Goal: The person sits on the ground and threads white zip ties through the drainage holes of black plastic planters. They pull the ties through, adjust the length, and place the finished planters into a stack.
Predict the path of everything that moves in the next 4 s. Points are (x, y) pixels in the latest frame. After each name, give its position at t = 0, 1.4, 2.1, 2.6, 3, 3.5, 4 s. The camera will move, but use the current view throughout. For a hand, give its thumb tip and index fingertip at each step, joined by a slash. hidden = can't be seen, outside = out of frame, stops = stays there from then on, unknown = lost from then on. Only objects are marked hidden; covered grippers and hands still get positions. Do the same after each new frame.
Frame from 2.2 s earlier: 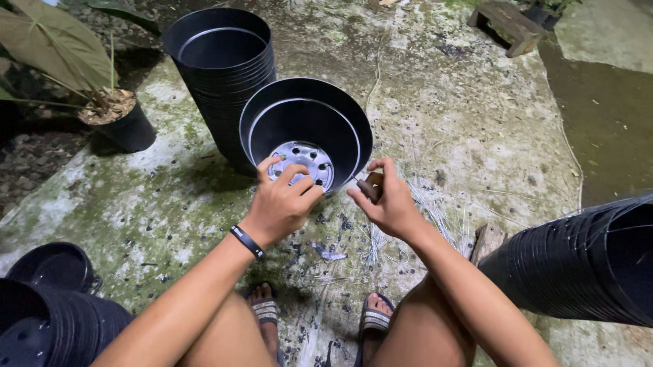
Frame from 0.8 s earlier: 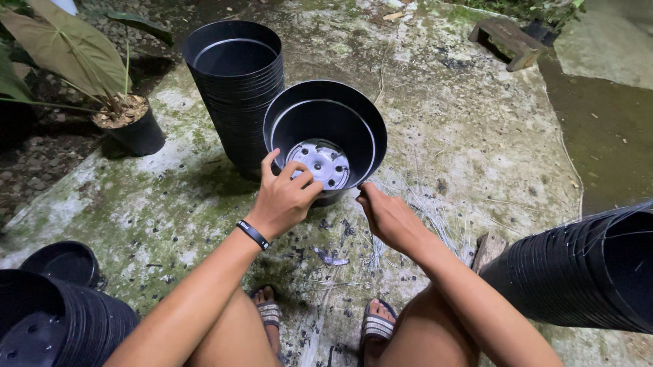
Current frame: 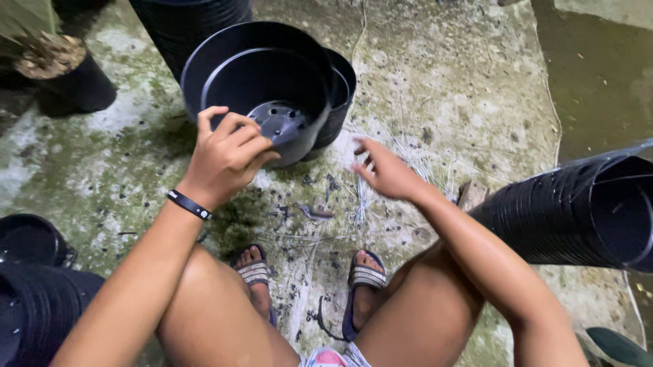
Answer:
black plastic planter: (259, 94) (350, 151) (350, 125) (333, 136) (293, 130) (245, 169) (245, 184)
left hand: (275, 156)/(266, 150) (301, 177)/(312, 177) (292, 119)/(292, 114) (276, 118)/(282, 104) (245, 119)/(251, 104) (194, 161)/(195, 145) (188, 176)/(188, 159)
right hand: (357, 168)/(357, 143) (403, 138)/(385, 137) (398, 140)/(397, 139) (418, 153)/(411, 159) (420, 219)/(433, 209) (430, 207)/(444, 201) (418, 200)/(428, 194)

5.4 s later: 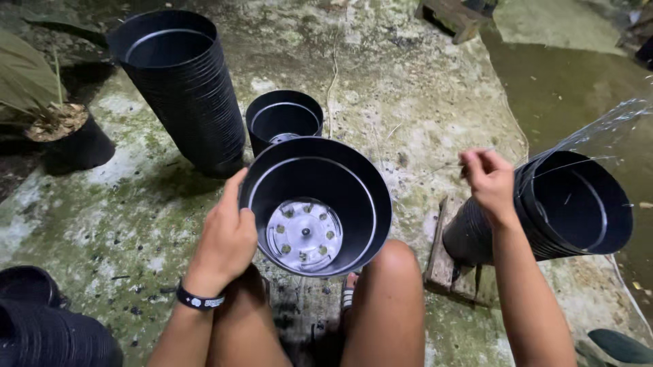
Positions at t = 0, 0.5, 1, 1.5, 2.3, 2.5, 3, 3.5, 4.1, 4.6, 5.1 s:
black plastic planter: (315, 207) (323, 230) (318, 232) stops
thin silvery wire strands: (467, 164) (511, 125) (359, 83) (282, 116) (262, 111) (255, 108) (283, 134) (294, 81) (326, 141) (290, 107) (284, 112)
left hand: (241, 209)/(242, 171) (255, 232)/(249, 195) (340, 146)/(338, 75) outside outside outside outside outside outside outside outside
right hand: (468, 157)/(463, 159) (595, 120)/(560, 124) (357, 112)/(349, 111) (309, 145)/(312, 170) (345, 179)/(353, 199) (349, 180)/(356, 199) (350, 177)/(346, 174) (248, 220)/(199, 125) (325, 94)/(304, 85) (318, 143)/(325, 164) (324, 168)/(333, 187)

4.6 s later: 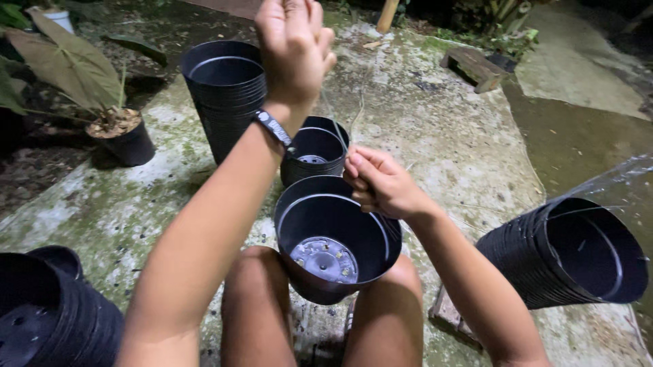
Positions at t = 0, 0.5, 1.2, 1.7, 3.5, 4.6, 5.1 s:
thin silvery wire strands: (335, 122) (325, 127) (319, 138) (313, 139) (347, 157) (339, 149) (368, 125)
left hand: outside/(312, 21) (253, 11)/(272, 27) (244, 19)/(260, 36) (244, 2)/(246, 26) unknown
right hand: (355, 155)/(358, 174) (355, 179)/(360, 197) (357, 194)/(359, 209) (362, 204)/(364, 222) (350, 177)/(353, 194) (368, 170)/(353, 149) (365, 148)/(358, 149)

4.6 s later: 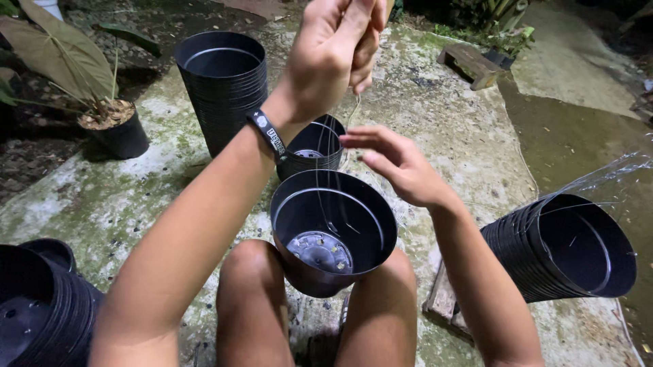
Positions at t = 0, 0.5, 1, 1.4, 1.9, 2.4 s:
thin silvery wire strands: (332, 138) (361, 113) (361, 112) (386, 102) (387, 113) (395, 115)
left hand: outside/(378, 35) (390, 36)/(410, 28) (373, 83)/(383, 69) (382, 89)/(381, 73) (391, 101)/(393, 78) (394, 108)/(393, 90)
right hand: (361, 160)/(346, 139) (358, 137)/(351, 138) (379, 136)/(374, 134) (394, 133)/(392, 132) (387, 125)/(383, 118) (392, 120)/(392, 121)

